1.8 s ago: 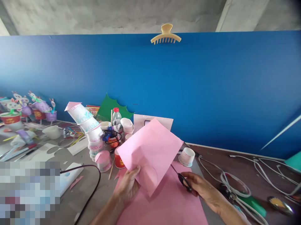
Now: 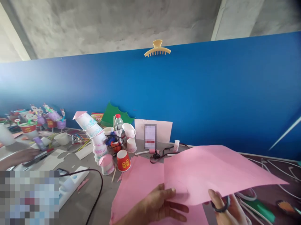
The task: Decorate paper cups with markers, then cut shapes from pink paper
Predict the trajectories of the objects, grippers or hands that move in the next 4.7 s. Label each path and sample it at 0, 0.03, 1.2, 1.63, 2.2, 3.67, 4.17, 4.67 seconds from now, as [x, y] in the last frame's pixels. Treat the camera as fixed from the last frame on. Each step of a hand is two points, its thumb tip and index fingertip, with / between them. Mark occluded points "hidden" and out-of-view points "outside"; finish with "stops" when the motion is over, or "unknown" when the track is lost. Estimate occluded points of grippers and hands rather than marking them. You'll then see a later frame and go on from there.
pink paper sheet with drawn circle: [214, 171] [213, 171] [189, 171] [192, 173] hidden [179, 169] [173, 175] [171, 171]
black-handled scissors: [220, 203] [220, 203] [207, 207] [198, 217] [225, 211] [204, 191] [206, 191] [210, 197]
left hand: [175, 188]/[181, 189] [175, 188]/[180, 189] [171, 184]/[172, 184] [173, 186]/[179, 190] unknown
right hand: [206, 187]/[211, 191] [205, 187]/[211, 190] [207, 195]/[199, 203] [198, 207]/[193, 216] [213, 199]/[207, 197] [204, 189]/[203, 185] [207, 194]/[203, 185] [207, 194]/[200, 183]

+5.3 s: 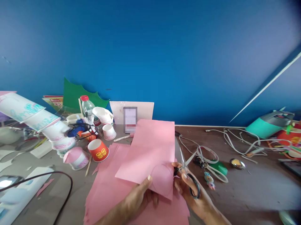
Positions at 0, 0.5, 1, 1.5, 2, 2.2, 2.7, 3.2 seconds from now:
pink paper sheet with drawn circle: [151, 155] [150, 153] [148, 149] [149, 151] [152, 153] [152, 153] [152, 152] [156, 160]
black-handled scissors: [185, 171] [185, 176] [172, 190] [171, 196] [174, 194] [174, 194] [176, 192] [190, 175]
left hand: [149, 172]/[157, 193] [146, 168]/[153, 181] [144, 164]/[152, 177] [147, 165]/[164, 193] [153, 173]/[165, 194] [154, 174]/[157, 197] [157, 175]/[156, 190] [157, 186]/[160, 183]
right hand: [182, 174]/[174, 162] [181, 176]/[174, 164] [169, 195]/[161, 183] [167, 210]/[158, 192] [168, 201]/[162, 198] [170, 203]/[161, 194] [174, 197]/[163, 198] [186, 172]/[175, 168]

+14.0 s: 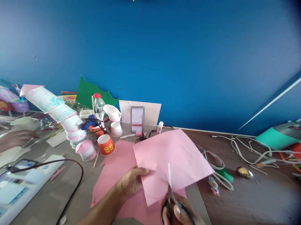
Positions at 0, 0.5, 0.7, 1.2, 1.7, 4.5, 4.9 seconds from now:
pink paper sheet with drawn circle: [171, 162] [172, 151] [173, 151] [173, 153] [171, 155] hidden [172, 155]
black-handled scissors: hidden [169, 193] [168, 192] [167, 188] [164, 183] stops
left hand: [149, 171]/[152, 168] [151, 162]/[149, 156] [153, 164]/[151, 159] [154, 164]/[153, 162] [155, 166]/[154, 170] unknown

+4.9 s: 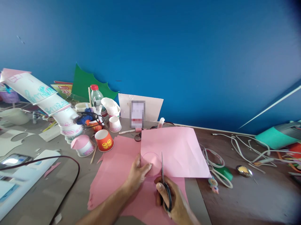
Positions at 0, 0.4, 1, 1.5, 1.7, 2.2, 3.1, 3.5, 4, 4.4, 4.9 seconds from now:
pink paper sheet with drawn circle: [174, 153] [175, 154] [175, 157] [174, 159] [174, 160] [174, 160] [174, 160] [174, 159] [172, 155] [175, 155] [176, 154]
black-handled scissors: [163, 181] [163, 182] [162, 184] [161, 185] [161, 185] [161, 185] [161, 185] [162, 189] [166, 186] [167, 185] [168, 175]
left hand: [153, 164]/[150, 157] [151, 163]/[149, 153] [148, 163]/[150, 150] [148, 164]/[150, 149] [147, 164]/[150, 149] [147, 163]/[149, 147] [147, 163]/[149, 148] [146, 161]/[148, 149] [147, 161]/[148, 151] [149, 168]/[153, 155] [149, 169]/[158, 155]
right hand: [156, 181]/[154, 189] [155, 183]/[154, 190] [154, 186]/[153, 190] [154, 188]/[153, 192] [153, 188]/[153, 193] [153, 188]/[153, 193] [152, 189]/[155, 195] [158, 192]/[154, 199] [166, 186]/[157, 195] [166, 186]/[159, 190] [163, 175]/[162, 186]

